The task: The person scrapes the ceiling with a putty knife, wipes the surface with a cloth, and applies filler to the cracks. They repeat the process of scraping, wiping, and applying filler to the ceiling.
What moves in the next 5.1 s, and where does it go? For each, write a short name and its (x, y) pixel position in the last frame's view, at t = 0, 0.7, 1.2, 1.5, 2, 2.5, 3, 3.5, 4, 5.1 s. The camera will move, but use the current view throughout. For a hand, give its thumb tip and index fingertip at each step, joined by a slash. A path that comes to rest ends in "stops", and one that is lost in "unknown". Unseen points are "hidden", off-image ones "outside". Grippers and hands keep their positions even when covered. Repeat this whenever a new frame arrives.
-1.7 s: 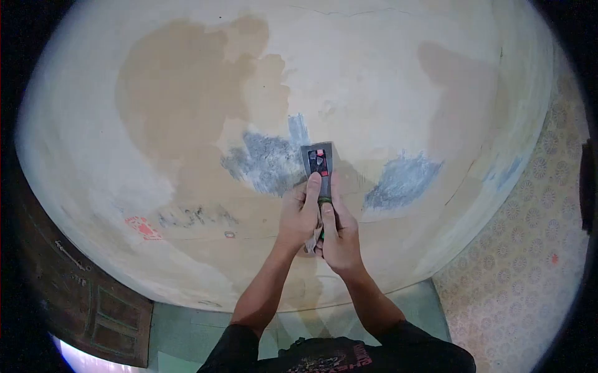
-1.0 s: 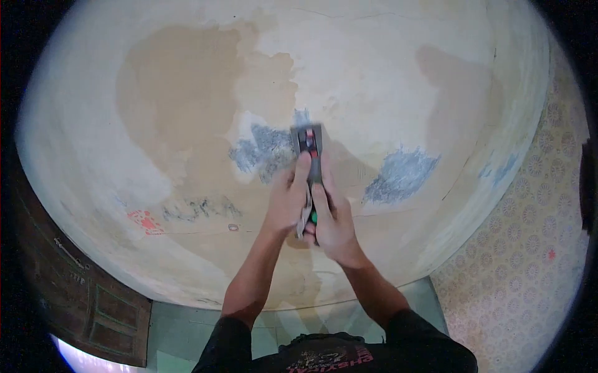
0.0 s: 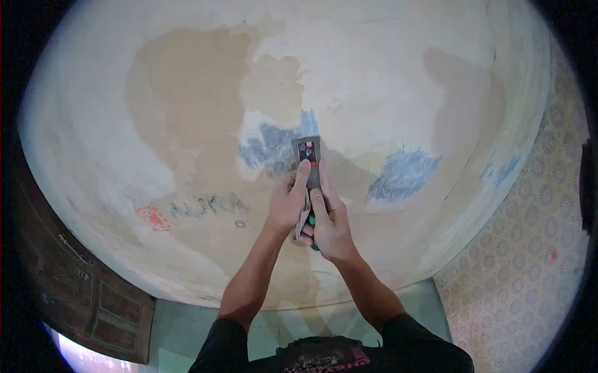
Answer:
putty knife with green and black handle: (312, 184) (300, 170) (297, 181) (295, 182) (294, 181) (293, 156) (298, 162) (331, 315) (349, 292) (377, 275)
small beige cloth: (302, 219) (289, 207) (286, 216) (284, 216) (280, 217) (280, 194) (286, 202) (309, 314) (324, 316) (296, 128)
left hand: (305, 157)/(318, 177) (294, 148)/(305, 163) (285, 152)/(302, 170) (286, 155)/(301, 179) (286, 155)/(302, 177) (286, 135)/(299, 162) (293, 141)/(302, 156) (315, 309)/(306, 303) (318, 308)/(326, 309) (297, 165)/(315, 148)
right hand: (313, 188)/(321, 158) (302, 182)/(311, 151) (296, 188)/(306, 158) (296, 189)/(305, 160) (293, 191)/(304, 159) (294, 169)/(304, 139) (300, 170)/(305, 144) (319, 317)/(334, 298) (337, 304)/(348, 286) (369, 281)/(374, 275)

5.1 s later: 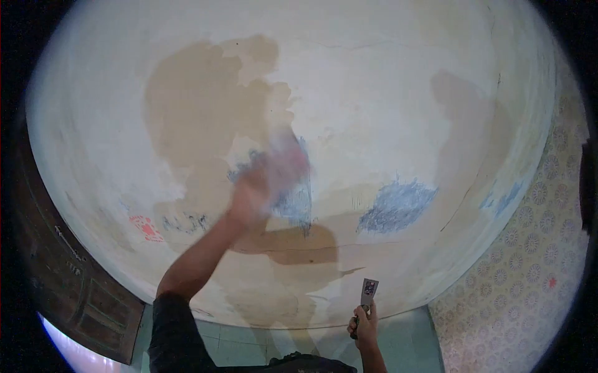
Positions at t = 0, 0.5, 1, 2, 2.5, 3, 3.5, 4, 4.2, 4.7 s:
putty knife with green and black handle: (365, 304) (364, 307) (363, 318) (328, 345) (273, 314) (268, 253) (292, 210) (293, 216) (290, 223) (267, 200)
small beige cloth: (288, 155) (250, 101) (202, 124) (286, 330) (236, 321) (223, 277) (267, 214) (265, 190) (260, 192) hidden
left hand: (286, 192)/(305, 176) (254, 158)/(266, 136) (227, 157)/(227, 132) (282, 327)/(285, 322) (229, 312)/(231, 310) (226, 247)/(230, 245) (277, 208)/(289, 177) (280, 206)/(291, 179) (276, 208)/(285, 181) (254, 202)/(259, 174)
right hand: (357, 309)/(362, 303) (357, 310)/(361, 307) (357, 319)/(361, 316) (325, 346)/(323, 346) (271, 323)/(278, 304) (265, 267)/(281, 233) (290, 223)/(311, 187) (293, 236)/(309, 202) (291, 241)/(305, 209) (266, 220)/(280, 189)

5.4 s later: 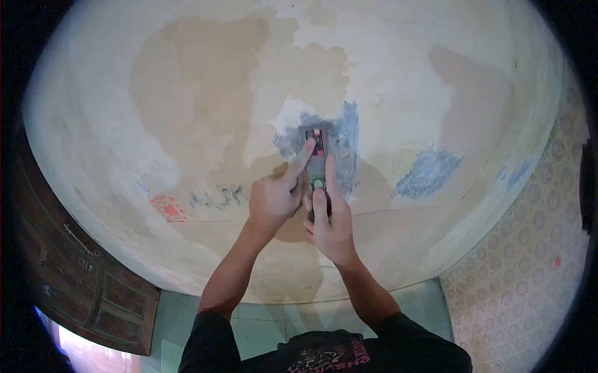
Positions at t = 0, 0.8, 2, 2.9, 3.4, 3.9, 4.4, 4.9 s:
small beige cloth: hidden (295, 178) (291, 207) (299, 202) (299, 217) (296, 214) (290, 204) (285, 183)
left hand: (301, 179)/(311, 144) (302, 178)/(311, 137) (298, 181)/(309, 139) (304, 178)/(312, 137) (304, 182)/(312, 140) (300, 179)/(308, 140) (296, 177)/(303, 138) (291, 181)/(299, 140)
right hand: (318, 192)/(331, 162) (318, 187)/(331, 159) (319, 183)/(331, 153) (322, 182)/(337, 151) (319, 190)/(333, 160) (316, 185)/(330, 154) (309, 186)/(325, 151) (306, 189)/(320, 158)

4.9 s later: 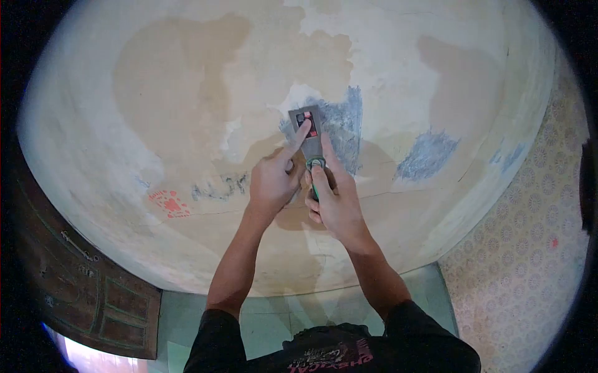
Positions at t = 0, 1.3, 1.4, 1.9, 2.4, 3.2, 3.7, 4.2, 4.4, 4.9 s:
putty knife with green and black handle: (314, 155) (303, 143) (304, 153) (299, 141) (304, 152) (298, 163) (297, 161) (294, 155) (293, 160) (292, 162)
small beige cloth: (292, 168) (272, 199) (282, 168) (270, 199) hidden hidden hidden hidden hidden hidden
left hand: (297, 165)/(306, 124) (288, 158)/(297, 114) (289, 164)/(298, 121) (285, 161)/(295, 119) (288, 165)/(300, 122) (288, 174)/(295, 138) (284, 175)/(291, 133) stops
right hand: (315, 171)/(326, 141) (305, 162)/(317, 131) (305, 168)/(317, 136) (301, 159)/(312, 127) (303, 162)/(314, 132) (299, 177)/(310, 145) (297, 175)/(309, 142) stops

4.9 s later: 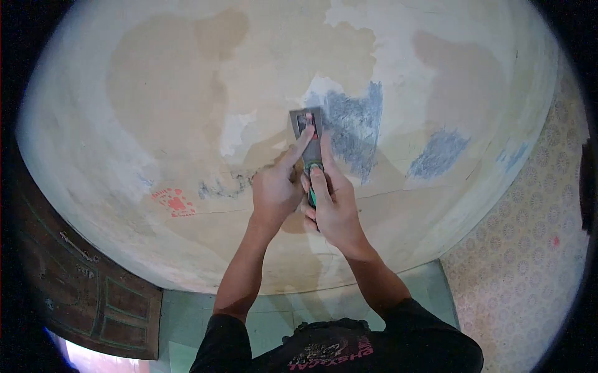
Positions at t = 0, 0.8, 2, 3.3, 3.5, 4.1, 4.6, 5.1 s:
putty knife with green and black handle: (312, 159) (308, 143) (332, 168) (358, 163) (340, 179) (326, 189) (325, 180) (332, 205)
left hand: (300, 172)/(307, 126) (297, 160)/(305, 115) (318, 181)/(332, 145) (344, 173)/(358, 143) (325, 186)/(335, 155) (315, 204)/(325, 175) (318, 195)/(324, 168) (321, 198)/(334, 170)
right hand: (315, 171)/(325, 138) (310, 161)/(321, 125) (336, 183)/(344, 153) (362, 180)/(370, 151) (345, 191)/(351, 161) (333, 201)/(336, 175) (331, 194)/(337, 166) (338, 209)/(341, 180)

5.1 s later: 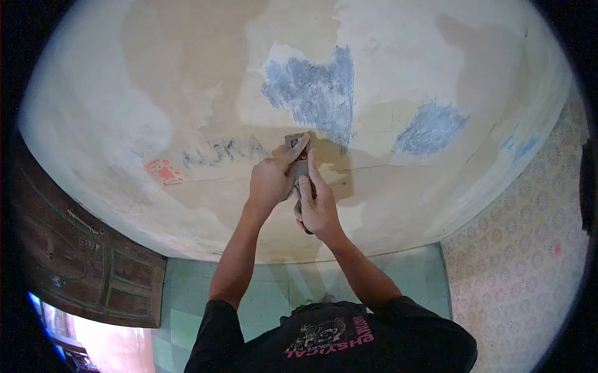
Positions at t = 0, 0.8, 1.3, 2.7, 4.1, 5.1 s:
putty knife with green and black handle: (302, 175) (377, 284) (372, 256) (361, 273) (372, 268) (357, 207)
small beige cloth: hidden (320, 276) (342, 285) (320, 110) (338, 144) (327, 251)
left hand: (294, 168)/(306, 139) (327, 271)/(328, 274) (342, 271)/(346, 275) (276, 96)/(290, 78) (312, 141)/(331, 134) (324, 233)/(326, 236)
right hand: (305, 180)/(312, 150) (373, 283)/(376, 273) (367, 255)/(368, 259) (355, 271)/(356, 276) (366, 265)/(367, 269) (353, 199)/(351, 209)

